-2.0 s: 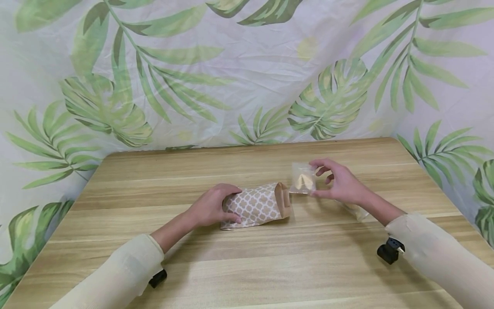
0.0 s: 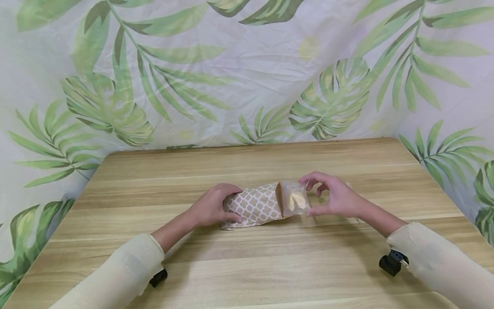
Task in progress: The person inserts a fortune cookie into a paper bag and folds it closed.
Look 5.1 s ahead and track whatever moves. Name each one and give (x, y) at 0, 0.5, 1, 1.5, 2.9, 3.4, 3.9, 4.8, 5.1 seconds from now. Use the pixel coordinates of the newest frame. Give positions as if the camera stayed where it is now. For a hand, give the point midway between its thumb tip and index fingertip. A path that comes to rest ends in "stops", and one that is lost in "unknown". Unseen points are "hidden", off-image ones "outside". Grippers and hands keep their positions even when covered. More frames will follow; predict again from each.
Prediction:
wrapped fortune cookie: (296, 199) (293, 201) (288, 201) (285, 202) (283, 205) (286, 204) hidden hidden hidden
right hand: (292, 198) (289, 198) (284, 197) (281, 199) (277, 200) (274, 204) stops

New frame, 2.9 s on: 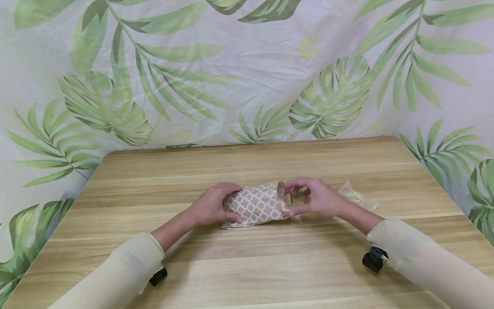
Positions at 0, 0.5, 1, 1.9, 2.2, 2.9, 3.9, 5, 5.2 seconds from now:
right hand: (277, 200) (274, 203) (272, 202) (272, 200) (273, 202) (271, 202) (270, 200) (292, 190) (296, 189)

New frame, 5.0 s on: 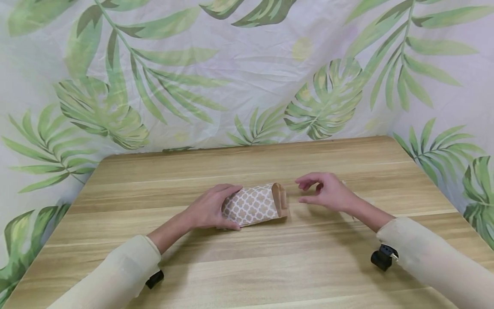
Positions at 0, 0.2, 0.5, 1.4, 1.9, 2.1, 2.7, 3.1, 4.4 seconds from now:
wrapped fortune cookie: (349, 201) (349, 201) (349, 201) (349, 201) (349, 200) (347, 199) (347, 200) (345, 200) (338, 196)
right hand: (288, 191) (292, 190) (300, 189) (321, 188) (327, 191) (328, 192) (334, 199) (337, 200) (330, 196)

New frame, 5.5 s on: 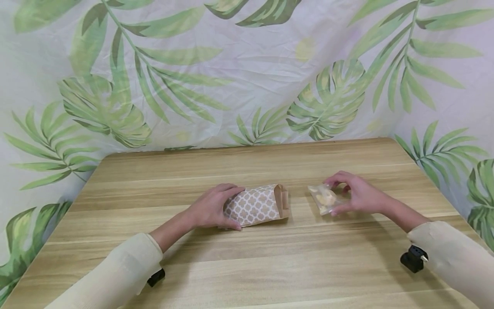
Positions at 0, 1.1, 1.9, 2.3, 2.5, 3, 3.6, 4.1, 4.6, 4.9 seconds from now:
wrapped fortune cookie: (325, 199) (313, 201) (301, 203) (295, 202) (293, 201) (290, 199) (288, 197) (288, 202) stops
right hand: (316, 197) (306, 201) (294, 202) (288, 202) (285, 200) (281, 197) (280, 196) (278, 202) (281, 201) (277, 201)

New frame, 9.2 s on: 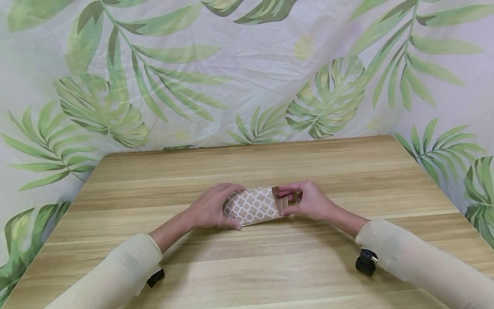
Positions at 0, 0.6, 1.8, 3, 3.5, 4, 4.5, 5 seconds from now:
patterned brown paper bag: (253, 206) (253, 206) (257, 210) (266, 207) (266, 195) stops
left hand: (235, 207) (235, 206) (235, 199) (243, 188) (245, 178) (244, 176) (243, 182) (247, 188)
right hand: (269, 201) (268, 201) (283, 194) (273, 181) (272, 174) (270, 174) (273, 180) (273, 183)

